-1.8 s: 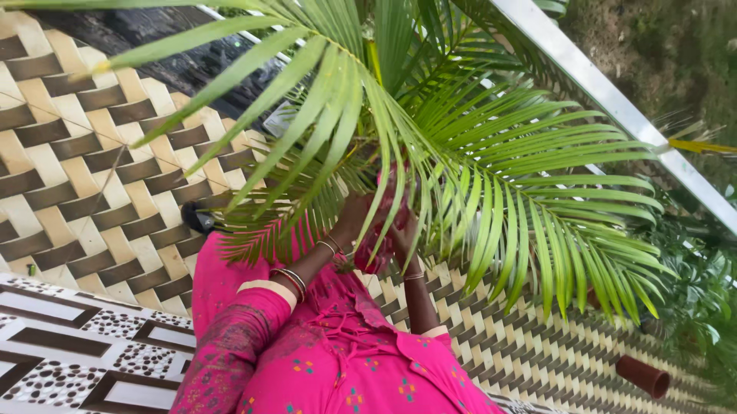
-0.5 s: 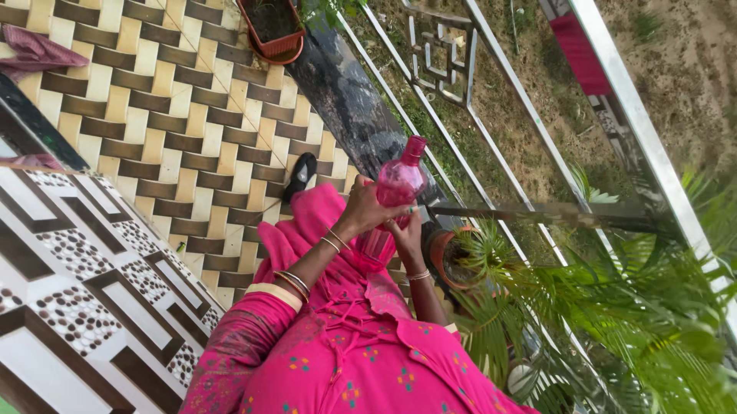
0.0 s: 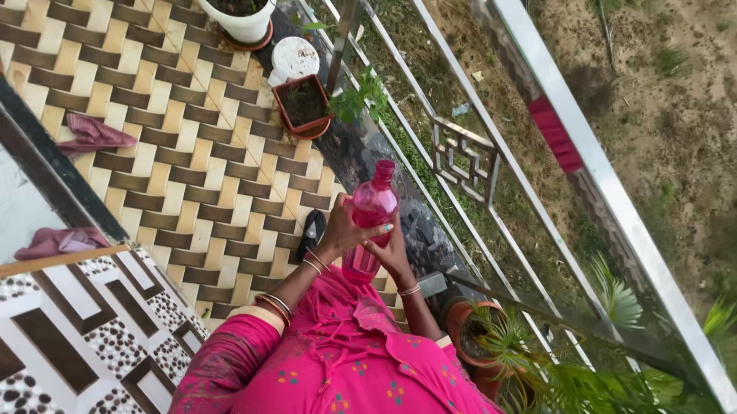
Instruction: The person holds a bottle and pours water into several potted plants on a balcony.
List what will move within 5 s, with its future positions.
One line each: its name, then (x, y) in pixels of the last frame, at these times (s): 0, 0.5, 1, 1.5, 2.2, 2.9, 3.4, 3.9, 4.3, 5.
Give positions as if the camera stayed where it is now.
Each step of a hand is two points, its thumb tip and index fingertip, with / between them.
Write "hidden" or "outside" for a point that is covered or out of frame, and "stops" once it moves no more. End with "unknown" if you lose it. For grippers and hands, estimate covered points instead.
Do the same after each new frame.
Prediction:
pink translucent plastic bottle: (371, 222) (333, 143) (255, 66) (205, 18) outside outside outside outside outside outside
left hand: (386, 230)/(371, 205) (348, 150)/(338, 132) (267, 76)/(263, 66) (210, 32)/(210, 16) outside outside outside outside outside outside
right hand: (360, 240)/(386, 198) (327, 171)/(351, 124) (241, 87)/(257, 60) (187, 25)/(203, 2) outside outside outside outside outside outside

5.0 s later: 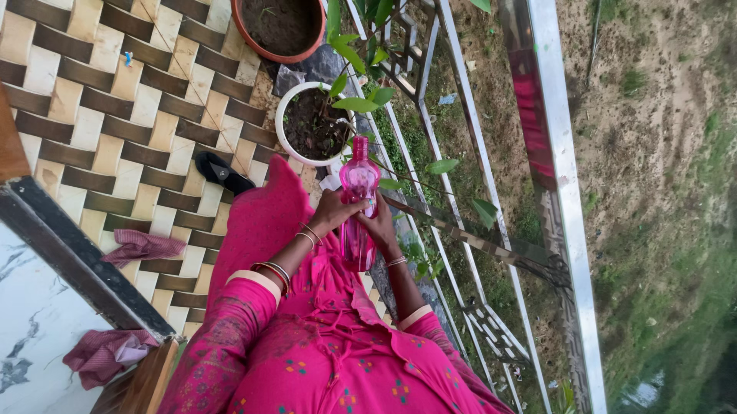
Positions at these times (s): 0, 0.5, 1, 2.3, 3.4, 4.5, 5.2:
pink translucent plastic bottle: (359, 202) (338, 173) (277, 95) outside outside outside outside
left hand: (366, 204)/(358, 201) (348, 182)/(342, 163) (292, 115)/(279, 91) outside outside outside outside
right hand: (355, 212)/(367, 187) (332, 187)/(347, 160) (267, 115)/(282, 87) outside outside outside outside

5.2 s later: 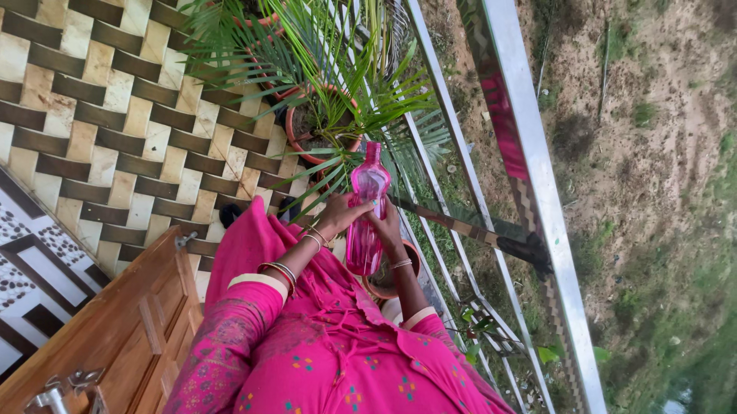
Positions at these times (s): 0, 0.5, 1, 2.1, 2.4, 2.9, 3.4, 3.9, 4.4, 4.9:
pink translucent plastic bottle: (368, 207) (361, 191) (279, 128) outside outside outside outside outside outside outside
left hand: (371, 208)/(360, 207) (367, 195)/(360, 182) (284, 134)/(281, 106) outside outside outside outside outside outside outside
right hand: (366, 210)/(372, 193) (362, 201)/(375, 178) (281, 139)/(300, 109) outside outside outside outside outside outside outside

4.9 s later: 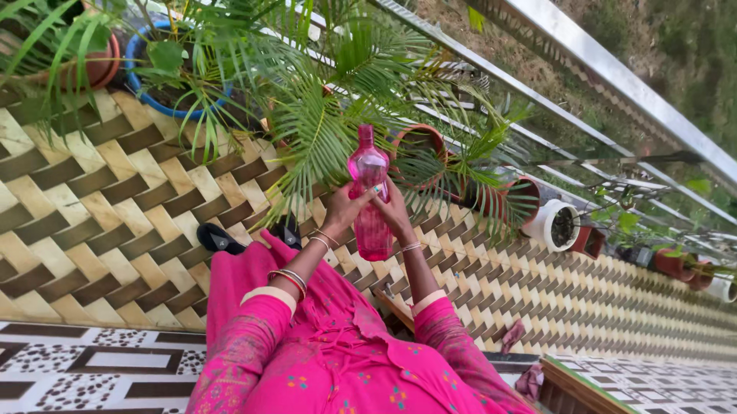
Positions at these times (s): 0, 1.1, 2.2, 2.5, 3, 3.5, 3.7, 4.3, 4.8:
pink translucent plastic bottle: (371, 192) (226, 169) (163, 155) (156, 140) (147, 136) (138, 125) (112, 112) outside outside
left hand: (374, 191)/(366, 184) (247, 211)/(229, 172) (157, 162)/(161, 148) (155, 152)/(154, 138) (140, 143)/(145, 140) (132, 134)/(135, 128) (102, 123)/(110, 114) outside outside
right hand: (369, 192)/(377, 172) (218, 179)/(227, 148) (148, 147)/(176, 129) (130, 131)/(160, 118) (130, 125)/(157, 119) (121, 115)/(148, 109) (90, 105)/(134, 89) outside outside

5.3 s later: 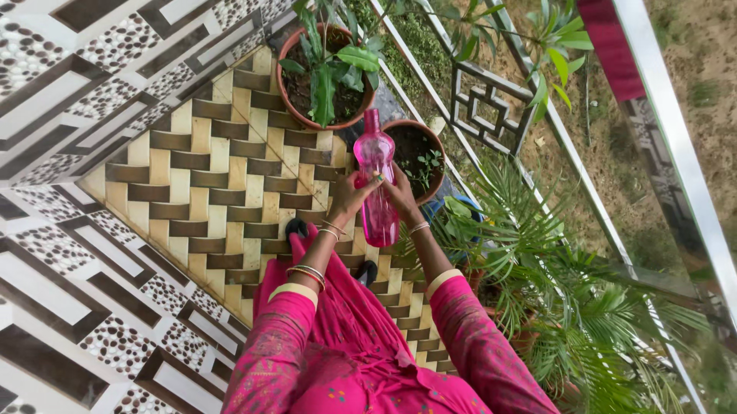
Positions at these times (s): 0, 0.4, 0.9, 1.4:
pink translucent plastic bottle: (377, 178) (379, 169) (383, 167) (407, 196)
left hand: (381, 179)/(374, 182) (383, 169)/(379, 168) (387, 167)/(380, 175) (411, 210)/(397, 198)
right hand: (376, 174)/(384, 153) (379, 164)/(381, 153) (383, 162)/(384, 150) (406, 202)/(417, 180)

